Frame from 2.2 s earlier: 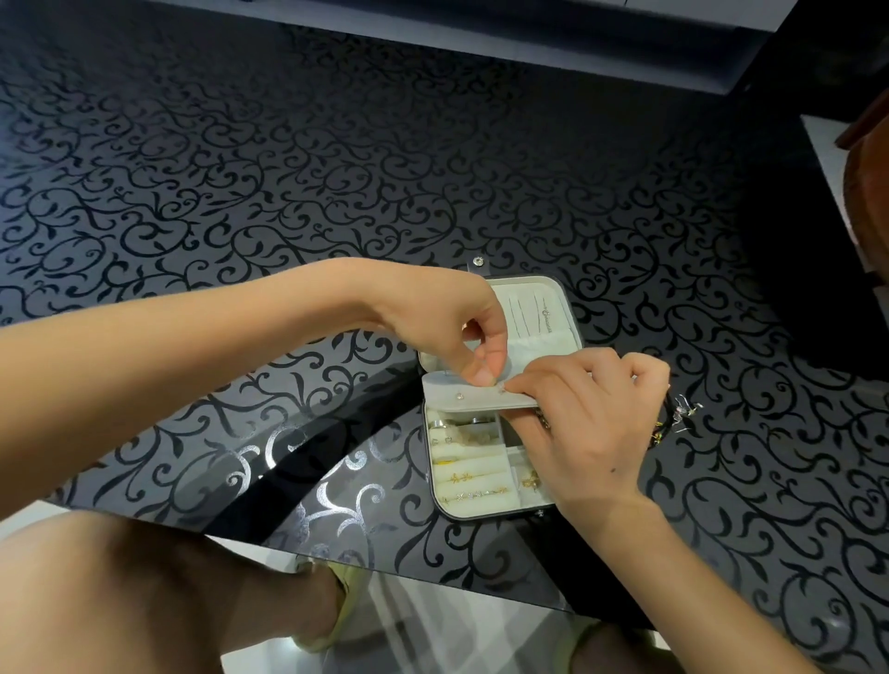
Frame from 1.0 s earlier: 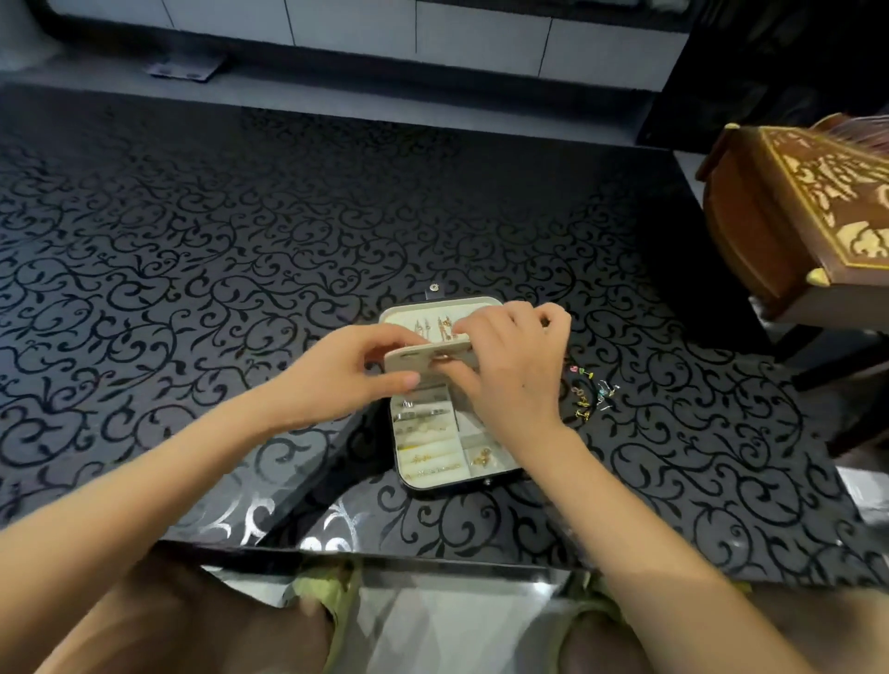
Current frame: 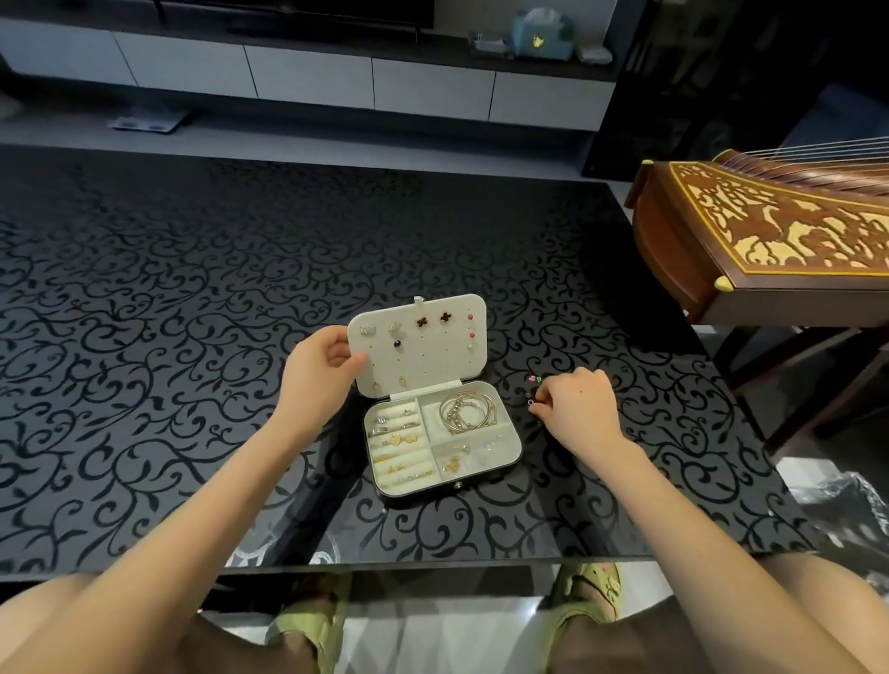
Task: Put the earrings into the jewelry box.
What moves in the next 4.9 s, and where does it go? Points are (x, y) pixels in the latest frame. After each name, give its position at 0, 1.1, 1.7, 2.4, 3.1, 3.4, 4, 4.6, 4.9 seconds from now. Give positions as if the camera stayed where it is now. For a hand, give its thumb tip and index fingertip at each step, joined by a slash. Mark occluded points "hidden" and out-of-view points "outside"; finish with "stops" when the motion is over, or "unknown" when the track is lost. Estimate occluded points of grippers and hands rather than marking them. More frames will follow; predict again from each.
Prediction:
small gold stud earring: hidden hidden hidden (384, 348) (392, 342) (410, 333) hidden hidden hidden
left hand: (362, 355)/(370, 335) (375, 344)/(385, 338) (371, 343)/(378, 343) (371, 340)/(375, 345) (384, 340)/(386, 343) (369, 328)/(370, 331) (350, 318)/(360, 333) (354, 325)/(363, 340) (365, 348)/(371, 358)
right hand: (529, 393)/(542, 396) (372, 346)/(363, 346) (373, 338)/(363, 345) (375, 347)/(369, 345) (382, 342)/(363, 336) (399, 331)/(395, 337) (377, 364)/(381, 375) (374, 359)/(407, 321) (370, 359)/(411, 350)

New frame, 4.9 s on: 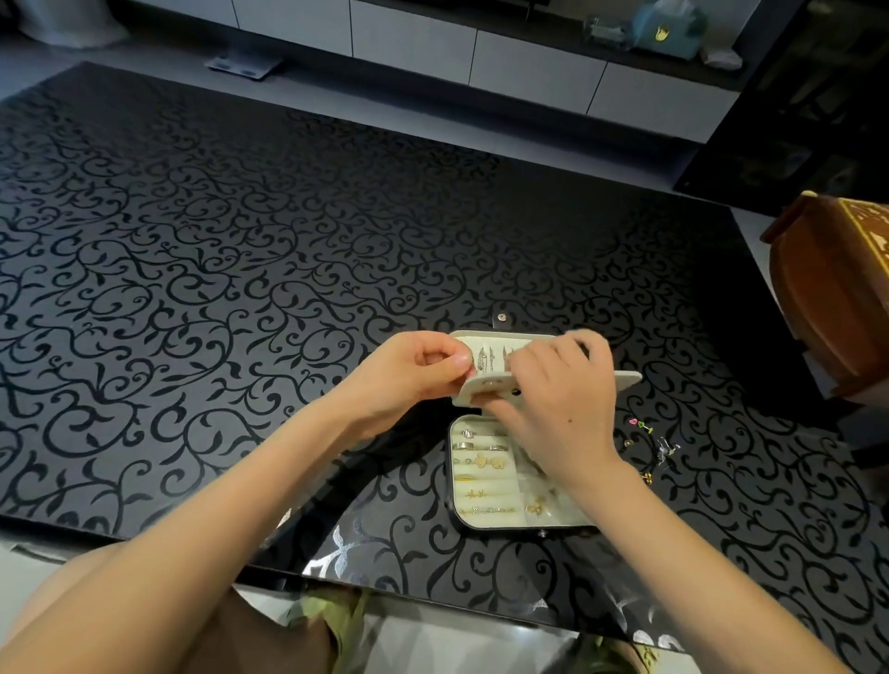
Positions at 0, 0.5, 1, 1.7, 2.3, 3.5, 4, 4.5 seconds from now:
white hinged earring panel of the jewelry box: (545, 385) (546, 421) (548, 422) (550, 415) (548, 411) (539, 385) (524, 361) (534, 366)
left hand: (474, 361)/(480, 374) (478, 396)/(474, 399) (486, 404)/(475, 407) (493, 395)/(490, 392) (490, 405)/(490, 399) (482, 413)/(462, 409) (475, 371)/(474, 364) (483, 343)/(483, 307)
right hand: (475, 374)/(523, 373) (531, 417)/(524, 418) (542, 417)/(528, 420) (525, 402)/(530, 411) (523, 390)/(531, 405) (507, 385)/(525, 379) (641, 438)/(638, 440) (635, 455)/(643, 467)

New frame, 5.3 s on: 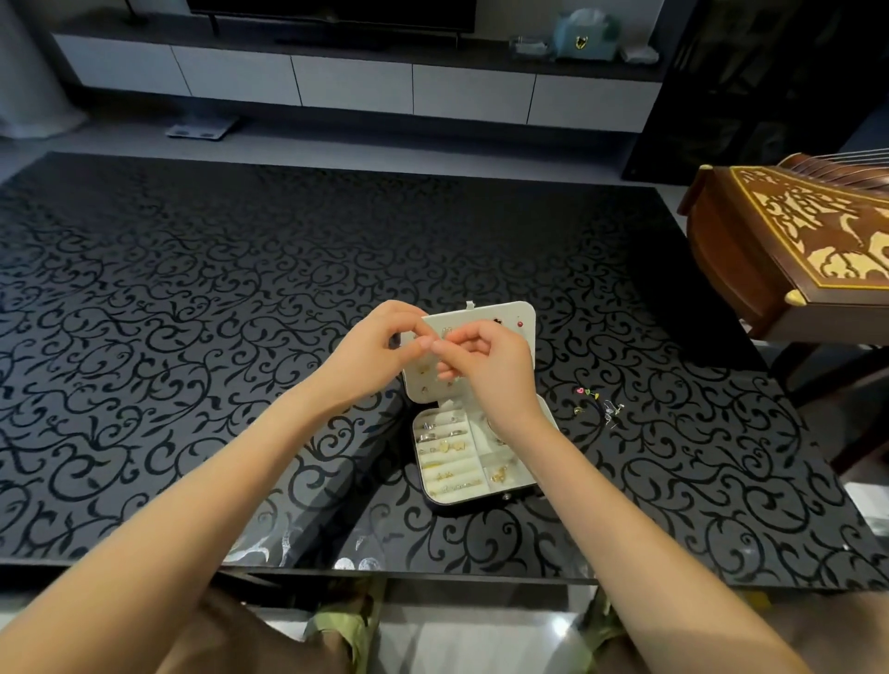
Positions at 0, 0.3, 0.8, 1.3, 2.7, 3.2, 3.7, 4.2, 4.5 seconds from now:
white hinged earring panel of the jewelry box: (469, 350) (470, 351) (469, 352) (466, 351) (468, 354) (480, 390) (488, 399) stops
small gold stud earring: hidden hidden (434, 335) hidden hidden hidden (466, 399) stops
left hand: (434, 339)/(441, 344) (431, 341)/(431, 350) (430, 329)/(430, 337) (422, 322)/(428, 336) (426, 333)/(429, 344) (435, 364)/(434, 374) (458, 388)/(448, 397) (457, 392)/(448, 397) (465, 392)/(453, 391)
right hand: (430, 342)/(443, 343) (435, 344)/(430, 345) (435, 341)/(437, 341) (453, 371)/(450, 371) (446, 366)/(485, 309) (473, 381)/(496, 379) (501, 397)/(498, 384) (494, 393)/(499, 385) (497, 390)/(500, 383)

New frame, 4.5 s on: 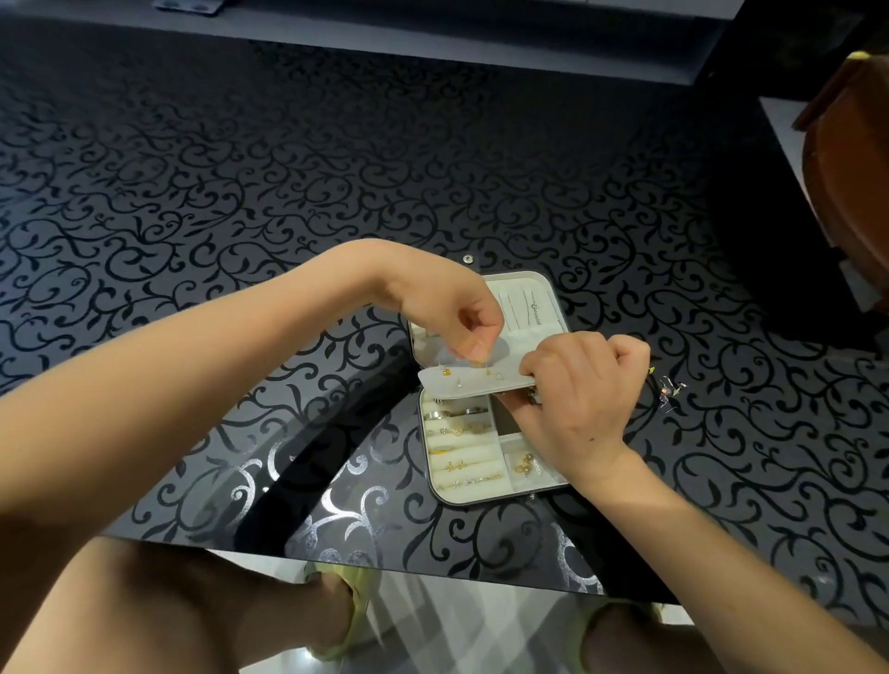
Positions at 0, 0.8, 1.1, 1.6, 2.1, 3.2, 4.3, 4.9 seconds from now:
white hinged earring panel of the jewelry box: (520, 375) (518, 380) (517, 379) (517, 381) (519, 374) (522, 331) (501, 303) (504, 308)
small gold stud earring: (489, 371) (488, 374) (488, 373) (487, 377) (486, 370) hidden (467, 315) hidden
left hand: (489, 362)/(473, 361) (487, 353)/(477, 355) (490, 353)/(480, 356) (488, 357)/(479, 360) (489, 353)/(476, 353) (485, 317)/(487, 326) (452, 277)/(464, 235) (485, 294)/(492, 281)
right hand: (529, 360)/(538, 359) (526, 358)/(537, 363) (521, 361)/(535, 365) (536, 363)/(535, 364) (545, 346)/(538, 361) (554, 357)/(603, 311) (679, 379)/(679, 379) (507, 299)/(512, 306)

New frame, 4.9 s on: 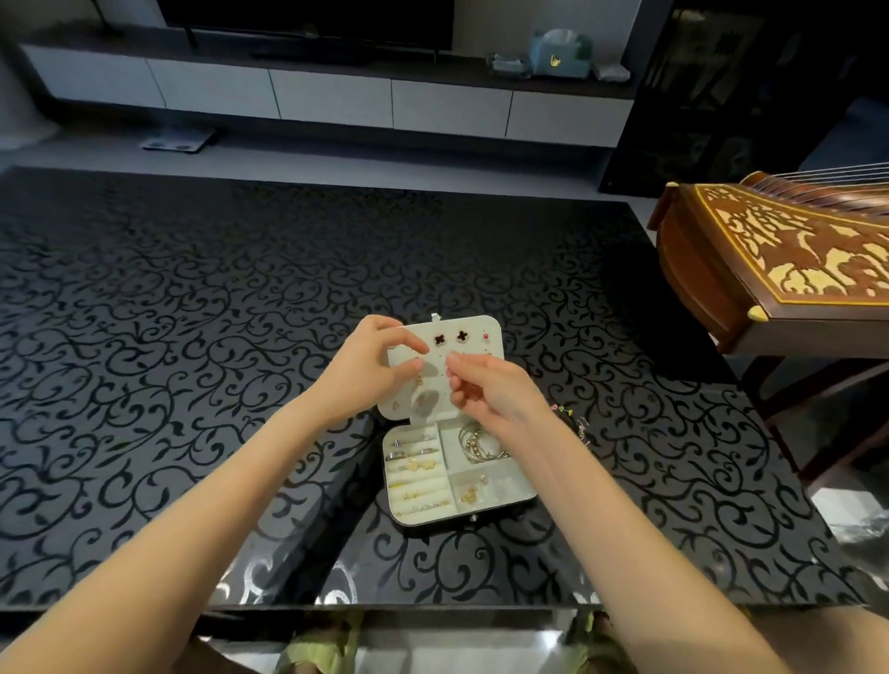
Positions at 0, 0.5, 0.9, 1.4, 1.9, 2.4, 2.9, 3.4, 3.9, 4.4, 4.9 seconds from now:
white hinged earring panel of the jewelry box: (440, 367) (441, 365) (439, 365) (434, 364) (435, 365) (435, 372) (444, 375) (450, 398) (457, 408) stops
small silver stud earring: (449, 356) (421, 352) (421, 351) (397, 378) hidden hidden hidden hidden hidden hidden hidden
left hand: (425, 358)/(430, 348) (418, 351)/(420, 357) (413, 348)/(413, 355) (381, 327)/(386, 344) (369, 340)/(374, 341) (367, 345)/(378, 353) (374, 357)/(370, 370) (385, 395)/(384, 403) (400, 410)/(398, 421) (400, 412)/(406, 417) (401, 410)/(405, 413)
right hand: (442, 360)/(445, 365) (416, 353)/(410, 353) (414, 356)/(412, 351) (397, 373)/(403, 373) (391, 370)/(396, 379) (385, 381)/(413, 310) (384, 386)/(420, 374) (388, 394)/(428, 400) (399, 397)/(430, 406) (399, 392)/(429, 407) (411, 401)/(431, 405)

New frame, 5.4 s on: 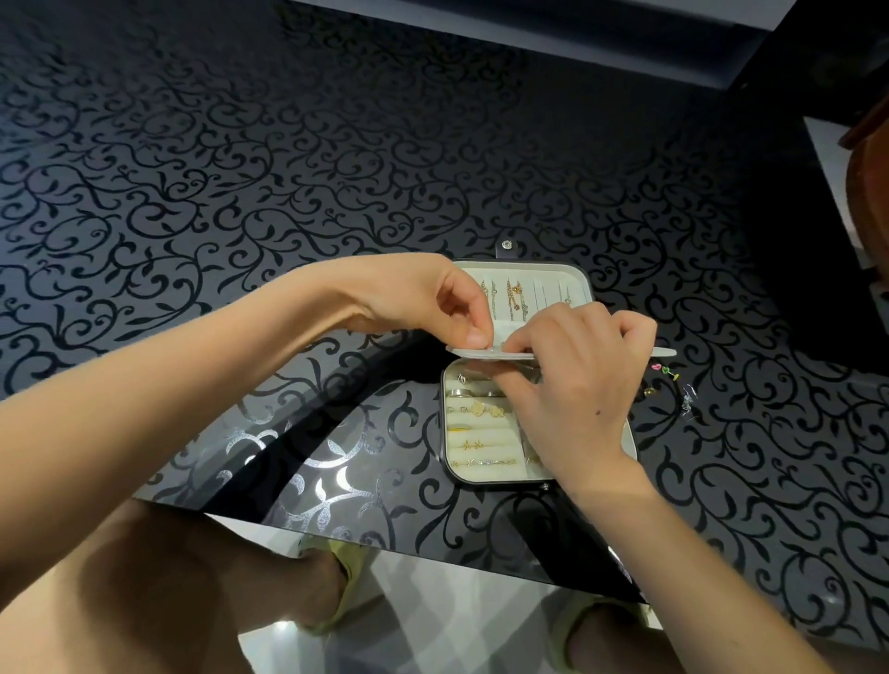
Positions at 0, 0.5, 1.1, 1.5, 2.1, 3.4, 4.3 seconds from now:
white hinged earring panel of the jewelry box: (558, 353) (557, 349) (545, 317) (536, 300) (533, 296) (543, 297) (544, 297)
small silver stud earring: hidden hidden hidden hidden (692, 401) (530, 295) (525, 307)
left hand: (486, 351)/(489, 352) (480, 352)/(483, 348) (483, 306)/(494, 305) (479, 290)/(489, 280) (473, 275)/(468, 258) (512, 302)/(517, 294) (510, 300)/(510, 296)
right hand: (516, 316)/(523, 347) (504, 326)/(522, 345) (463, 328)/(521, 260) (681, 398)/(700, 386) (699, 398)/(707, 423) (524, 296)/(504, 291) (541, 302)/(522, 317)

